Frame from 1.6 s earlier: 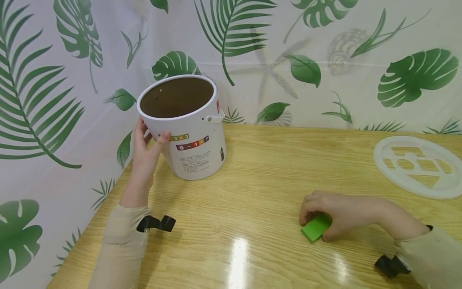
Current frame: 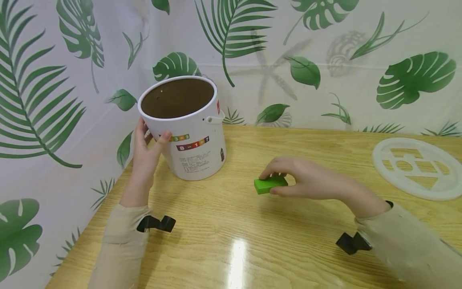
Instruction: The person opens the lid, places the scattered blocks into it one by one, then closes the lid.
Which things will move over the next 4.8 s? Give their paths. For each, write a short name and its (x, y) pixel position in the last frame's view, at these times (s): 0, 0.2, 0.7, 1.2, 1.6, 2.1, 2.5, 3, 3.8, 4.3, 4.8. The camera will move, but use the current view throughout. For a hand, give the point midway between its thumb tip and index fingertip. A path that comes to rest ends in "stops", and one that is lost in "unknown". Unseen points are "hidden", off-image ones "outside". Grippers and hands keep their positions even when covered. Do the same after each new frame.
green block: (270, 185) (261, 174) (232, 140) (195, 94) (183, 102) (183, 105) (182, 106) hidden hidden hidden hidden
right hand: (270, 184) (261, 175) (236, 142) (203, 101) (194, 106) (194, 108) (194, 109) (195, 108) (197, 103) (212, 101) (264, 122)

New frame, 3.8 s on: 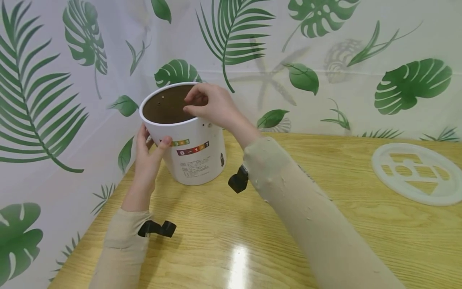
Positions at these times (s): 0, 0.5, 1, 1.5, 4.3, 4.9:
white shape-sorter lid: (418, 173) (418, 173) (418, 173) (418, 173) (364, 162) (321, 149)
right hand: (197, 109) (212, 106) (263, 127) (331, 139) (392, 157) (347, 139)

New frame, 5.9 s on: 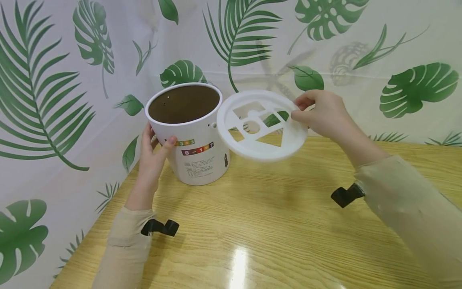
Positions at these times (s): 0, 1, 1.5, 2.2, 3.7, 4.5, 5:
white shape-sorter lid: (262, 125) (197, 102) (184, 99) (184, 102) (184, 103) (198, 102) (250, 103)
white toy bucket: hidden (192, 138) (192, 138) (192, 138) (193, 138) (204, 140) (250, 147)
right hand: (296, 112) (240, 96) (230, 98) (220, 90) (225, 122) (237, 123) (280, 133)

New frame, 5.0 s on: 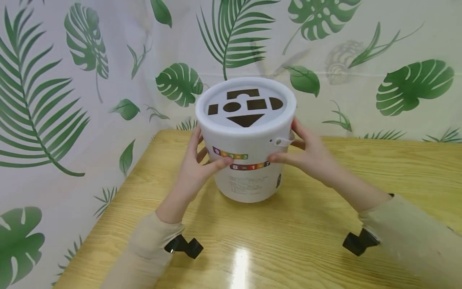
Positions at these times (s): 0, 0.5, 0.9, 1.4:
white shape-sorter lid: (245, 105) (308, 122) (331, 139) (330, 142)
white toy bucket: (246, 149) (301, 167) (320, 183) (319, 186)
left hand: (226, 138) (271, 149) (288, 159) (286, 162)
right hand: (276, 134) (332, 158) (351, 175) (350, 178)

